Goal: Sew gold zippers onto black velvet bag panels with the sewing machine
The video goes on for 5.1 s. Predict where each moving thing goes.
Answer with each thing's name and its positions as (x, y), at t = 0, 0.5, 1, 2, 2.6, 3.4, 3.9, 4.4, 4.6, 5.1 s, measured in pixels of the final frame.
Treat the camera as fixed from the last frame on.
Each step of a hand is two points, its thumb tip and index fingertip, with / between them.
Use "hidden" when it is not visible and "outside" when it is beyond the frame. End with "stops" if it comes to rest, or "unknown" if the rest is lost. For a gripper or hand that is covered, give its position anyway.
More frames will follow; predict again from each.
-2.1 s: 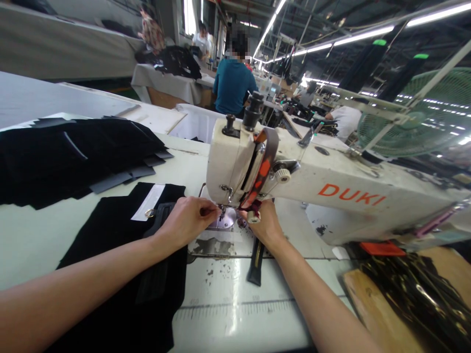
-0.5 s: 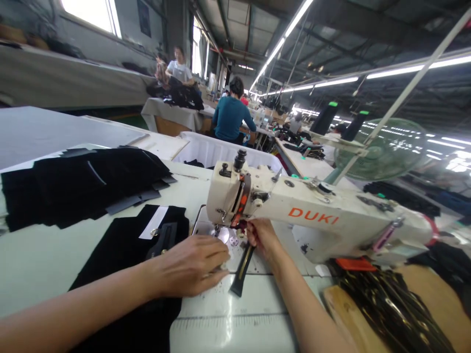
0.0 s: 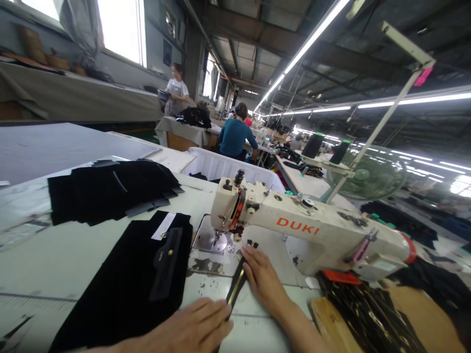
gold zipper with black tape: (235, 287) (207, 296) (203, 295) (211, 291) (211, 286) (212, 278) (212, 278) (211, 279) (213, 282) (213, 290)
black velvet panel with gold clasp and white label: (132, 279) (132, 279) (146, 277) (169, 277) (172, 277) (173, 272) (174, 272) (173, 273) (170, 283) (171, 264)
left hand: outside/(235, 335) (201, 350)/(216, 317) (187, 258)/(195, 245) (201, 288)/(217, 258) (195, 283)/(216, 253) (198, 274)/(218, 246) (199, 276)/(218, 248) (200, 271)/(219, 245) (203, 292)/(217, 255) (182, 277)/(188, 275)
right hand: (245, 269)/(238, 254) (221, 266)/(209, 260) (215, 274)/(209, 259) (212, 286)/(212, 265) (214, 281)/(212, 265) (221, 261)/(215, 245) (223, 262)/(215, 248) (224, 260)/(215, 246) (228, 263)/(219, 248) (216, 338)/(202, 327)

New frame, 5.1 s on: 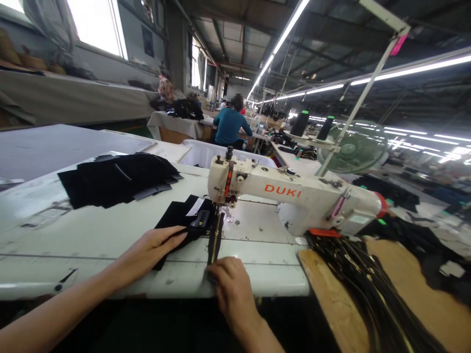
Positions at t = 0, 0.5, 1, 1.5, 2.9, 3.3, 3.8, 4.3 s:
gold zipper with black tape: (216, 243) (219, 244) (217, 249) (216, 245) (219, 234) stops
black velvet panel with gold clasp and white label: (180, 230) (178, 237) (176, 244) (175, 244) (184, 224) (183, 226) (184, 223) (182, 222)
left hand: (190, 232)/(195, 235) (191, 256)/(206, 239) (184, 280)/(215, 267) (190, 306)/(216, 263) (205, 264)/(223, 236) (209, 261)/(223, 240) (208, 259)/(225, 241) (205, 261)/(224, 235)
right hand: (221, 273)/(210, 267) (220, 279)/(206, 271) (216, 289)/(205, 277) (214, 289)/(204, 279) (229, 220)/(221, 220) (228, 214)/(227, 214) (225, 207)/(225, 205) (227, 228)/(219, 223)

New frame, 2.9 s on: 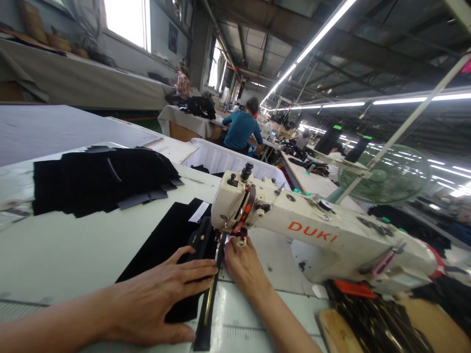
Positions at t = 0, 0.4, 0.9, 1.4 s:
left hand: (190, 338)/(221, 285) (196, 329)/(220, 288) (196, 326)/(223, 292) (191, 330)/(223, 284)
right hand: (229, 250)/(219, 247) (229, 241)/(228, 240) (227, 230)/(226, 227) (226, 263)/(217, 254)

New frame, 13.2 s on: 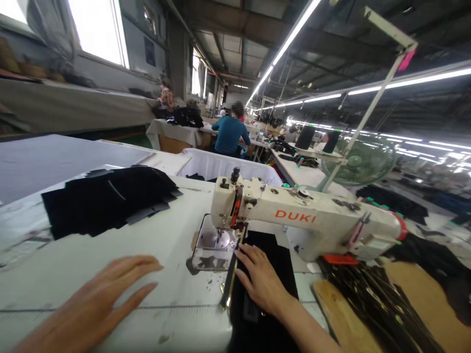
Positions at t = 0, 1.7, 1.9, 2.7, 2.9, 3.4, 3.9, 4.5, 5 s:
gold zipper with black tape: (232, 268) (221, 278) (222, 284) (221, 273) (222, 271) (221, 269) (221, 269) (221, 267) (221, 263)
black velvet panel with gold clasp and white label: (265, 289) (255, 271) (254, 282) (253, 273) (253, 271) (252, 268) (253, 268) (252, 266) (250, 261)
plain black velvet panel: (109, 198) (80, 258) (101, 259) (188, 260) (190, 258) (191, 253) (190, 252) (191, 251) (190, 246)
left hand: (147, 286)/(157, 268) (132, 230)/(117, 240) unknown
right hand: (239, 273)/(235, 255) (230, 267)/(223, 254) (225, 280)/(219, 262) (223, 279)/(219, 258) (223, 279)/(221, 259) (225, 278)/(221, 259) (228, 279)/(220, 261) (229, 277)/(222, 257) (228, 271)/(222, 256)

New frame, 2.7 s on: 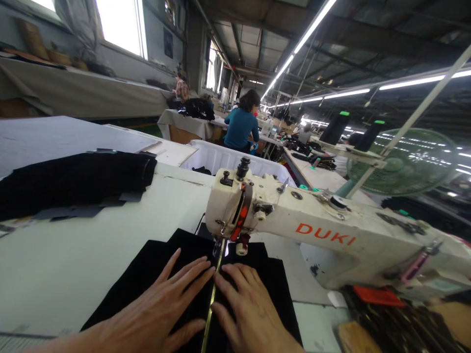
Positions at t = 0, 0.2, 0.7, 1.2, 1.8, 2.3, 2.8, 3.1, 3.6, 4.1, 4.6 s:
gold zipper with black tape: (213, 296) (214, 294) (213, 290) (214, 289) (214, 286) (215, 281) (214, 282) (213, 284) (215, 284) (213, 292) (221, 287)
black velvet panel with gold clasp and white label: (256, 302) (255, 300) (255, 294) (255, 292) (255, 290) (253, 283) (252, 283) (251, 285) (253, 284) (257, 317) (269, 294)
plain black velvet panel: (156, 294) (161, 289) (164, 280) (165, 276) (166, 273) (168, 264) (166, 266) (166, 269) (166, 272) (125, 351) (116, 348)
left hand: (198, 322)/(217, 275) (198, 320)/(217, 272) (197, 314)/(219, 267) (193, 315)/(218, 267) (197, 310)/(218, 264) (192, 307)/(218, 264) (195, 307)/(218, 259) (201, 293)/(221, 254) (203, 290)/(222, 252) outside/(210, 304) (156, 342)/(189, 304)
right hand: (215, 305)/(213, 274) (214, 306)/(215, 276) (217, 304)/(215, 275) (222, 304)/(214, 277) (223, 301)/(216, 272) (223, 293)/(217, 272) (217, 290)/(216, 266) (219, 281)/(216, 256) (224, 281)/(218, 255) outside/(214, 299) (234, 330)/(213, 318)

